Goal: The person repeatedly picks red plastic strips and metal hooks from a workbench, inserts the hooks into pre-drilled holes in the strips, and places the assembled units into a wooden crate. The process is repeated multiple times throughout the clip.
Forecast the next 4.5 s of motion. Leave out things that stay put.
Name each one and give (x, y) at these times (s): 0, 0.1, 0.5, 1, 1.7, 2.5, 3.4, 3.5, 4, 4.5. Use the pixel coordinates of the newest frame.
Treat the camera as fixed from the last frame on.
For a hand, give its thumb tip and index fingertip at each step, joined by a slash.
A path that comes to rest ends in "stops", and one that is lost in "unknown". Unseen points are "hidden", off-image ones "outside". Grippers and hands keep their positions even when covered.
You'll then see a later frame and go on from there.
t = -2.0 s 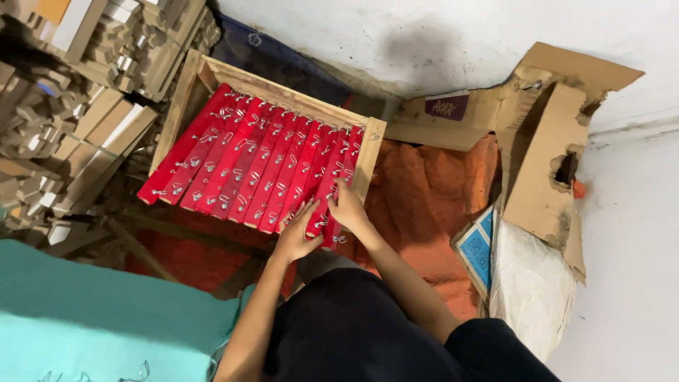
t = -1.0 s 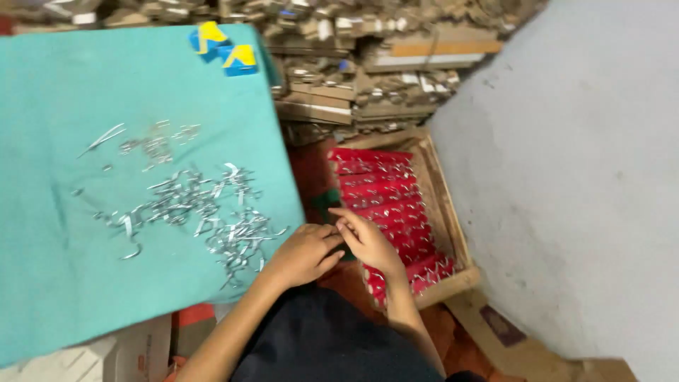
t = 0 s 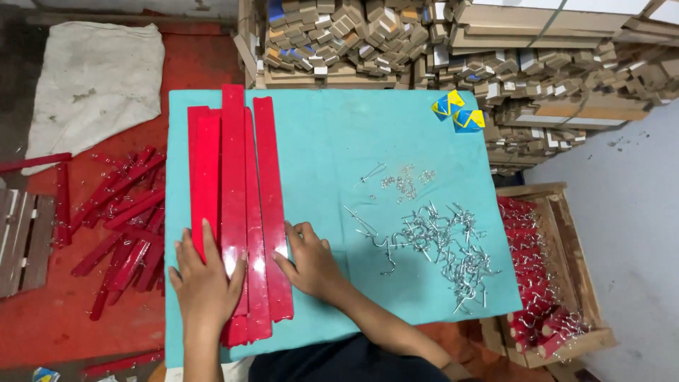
long red strip: (273, 207) (273, 207) (280, 210) (323, 205) (322, 202) (326, 210) (323, 206) (322, 204) (323, 207) (324, 210)
small metal screw eye: hidden hidden hidden hidden (371, 176) (280, 116) (294, 117) (293, 118) (295, 117) (286, 116)
left hand: (246, 256)/(203, 224) (253, 258)/(205, 223) (262, 261)/(216, 222) (297, 222)/(275, 168) (325, 167)/(310, 114) (328, 179)/(313, 117) (327, 178)/(313, 116) (327, 178)/(312, 115) stops
right hand: (274, 256)/(284, 225) (269, 258)/(282, 224) (285, 254)/(288, 225) (320, 252)/(326, 230) (388, 188)/(388, 185) (317, 130)/(317, 121) (316, 134)/(321, 134) (313, 135)/(318, 128) (315, 135)/(320, 137) (311, 131)/(319, 135)

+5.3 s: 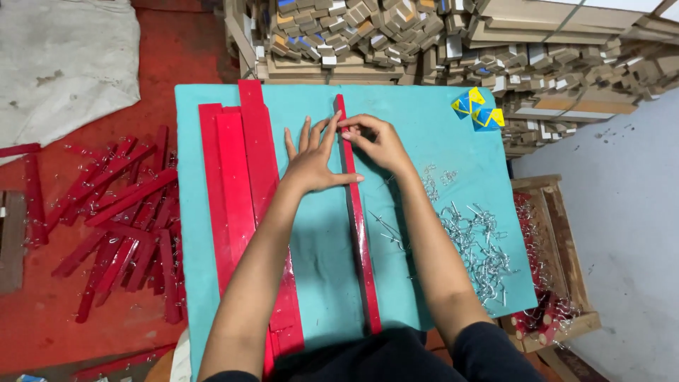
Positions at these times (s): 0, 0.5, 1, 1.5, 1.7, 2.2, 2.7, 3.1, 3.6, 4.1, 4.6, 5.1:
long red strip: (355, 212) (357, 212) (358, 213) (354, 210) (350, 186) stops
small metal screw eye: hidden hidden hidden hidden hidden (415, 184) (386, 225) (372, 253) (366, 249) (366, 252) (367, 256) (367, 251)
left hand: (362, 182)/(338, 112) (362, 182)/(338, 112) (362, 181)/(340, 112) (361, 171)/(340, 111) (353, 149)/(330, 99) (367, 194)/(365, 148) (375, 282)/(379, 218) (375, 282)/(379, 221) (373, 283)/(376, 221) (366, 277)/(377, 222) (375, 283)/(377, 221) (372, 281)/(379, 222)
right hand: (341, 136)/(341, 125) (338, 128)/(346, 134) (342, 129)/(351, 133) (383, 145)/(385, 140) (419, 178)/(424, 164) (417, 184)/(421, 183) (387, 226)/(389, 217) (375, 255)/(374, 252) (371, 253)/(372, 254) (369, 257)/(367, 254) (373, 264)/(369, 256) (365, 256)/(372, 257)

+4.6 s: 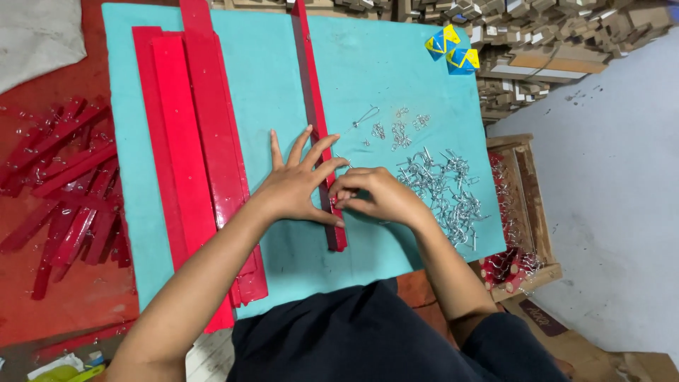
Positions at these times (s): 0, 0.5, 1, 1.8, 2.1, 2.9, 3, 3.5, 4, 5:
small metal screw eye: (333, 198) (336, 202) (332, 204) (329, 206) (327, 204) (323, 203) (326, 203) (320, 201) (315, 200) (312, 202)
right hand: (339, 206)/(335, 198) (333, 203)/(340, 203) (335, 212)/(329, 187) (329, 209)/(328, 193) (329, 204)/(334, 201) (323, 204)/(335, 206) (326, 207)/(330, 200) (323, 201)/(333, 203) (323, 199)/(336, 201) (327, 197)/(342, 195)

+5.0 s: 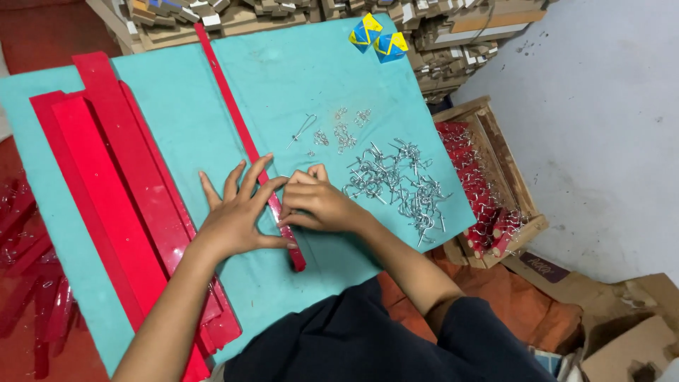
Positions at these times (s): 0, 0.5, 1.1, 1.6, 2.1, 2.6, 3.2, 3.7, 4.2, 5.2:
long red strip: (249, 146) (246, 145) (229, 161) (229, 166) stops
small metal screw eye: (280, 221) (261, 237) stops
metal hook: hidden hidden (357, 150) (273, 168) (247, 181) (241, 152) (219, 139) (218, 150) (216, 152) (232, 143)
metal hook: hidden hidden hidden (261, 177) (239, 149) (198, 139) (183, 133) (167, 133) (179, 136) (238, 160)
left hand: (294, 247)/(287, 183) (290, 249)/(288, 185) (243, 190)/(232, 156) (264, 188)/(262, 176) (227, 164)/(243, 174) (191, 159)/(209, 166) (177, 157)/(199, 163) (164, 158)/(190, 163) (176, 159)/(198, 166) (231, 183)/(231, 195)
right hand: (275, 224)/(291, 218) (287, 221)/(293, 212) (361, 156)/(359, 150) (274, 171)/(266, 159) (255, 190)/(249, 177) (247, 149)/(246, 149) (239, 144)/(235, 145) (232, 148)/(227, 152) (232, 148)/(228, 154) (243, 145)/(240, 146)

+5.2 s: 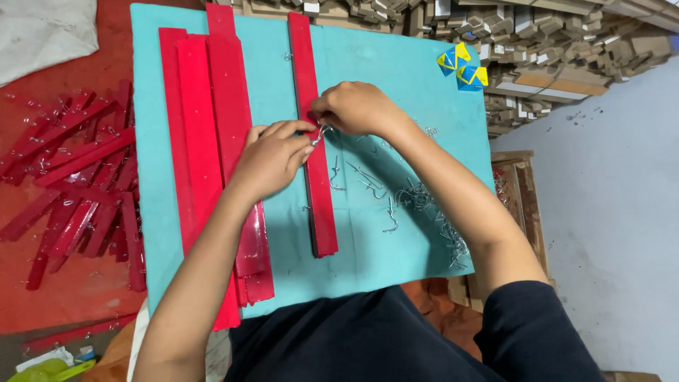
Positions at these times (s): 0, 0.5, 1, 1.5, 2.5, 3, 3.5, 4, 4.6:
long red strip: (313, 138) (313, 138) (313, 138) (313, 138) (321, 143) (420, 96) (314, 150) stops
metal hook: (316, 117) (305, 118) hidden hidden hidden hidden hidden (326, 139) (326, 142)
metal hook: (321, 133) (322, 152) (317, 155) (319, 161) (272, 86) (268, 95) (289, 94) (297, 101) (295, 99)
left hand: (309, 151)/(304, 162) (311, 164)/(309, 166) (306, 166)/(308, 165) (299, 169)/(307, 160) (274, 108)/(282, 127) (273, 114)/(288, 128) (286, 116)/(297, 128) (296, 121)/(297, 139) (291, 119)/(294, 138)
right hand: (325, 121)/(322, 122) (321, 127)/(316, 128) (321, 121)/(319, 126) (306, 108)/(295, 111) (334, 216)/(322, 205) outside/(477, 5) (328, 59)/(333, 74) (330, 142)/(330, 141) (327, 146)/(330, 147)

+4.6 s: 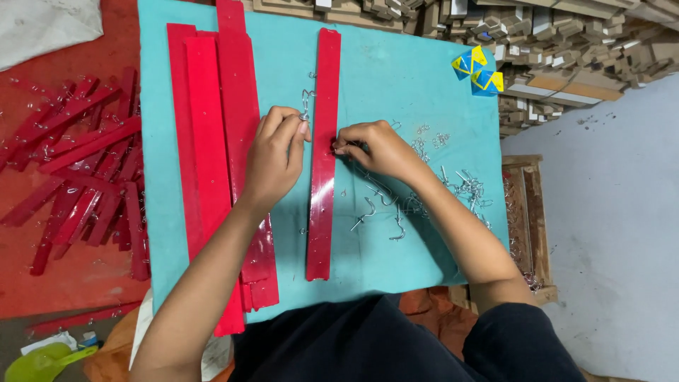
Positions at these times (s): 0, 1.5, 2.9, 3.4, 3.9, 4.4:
metal hook: (307, 104) (330, 126) (325, 86) (330, 89) stops
metal hook: (364, 214) (364, 214) (364, 214) (364, 214) (368, 176) (342, 50)
left hand: (302, 125)/(304, 144) (321, 139)/(321, 156) (324, 179)/(326, 144) (323, 176)/(328, 140) stops
right hand: (337, 151)/(340, 152) (323, 137)/(312, 113) (329, 99)/(331, 95) (360, 199)/(358, 184) (372, 183)/(376, 179) (349, 53)/(346, 51)

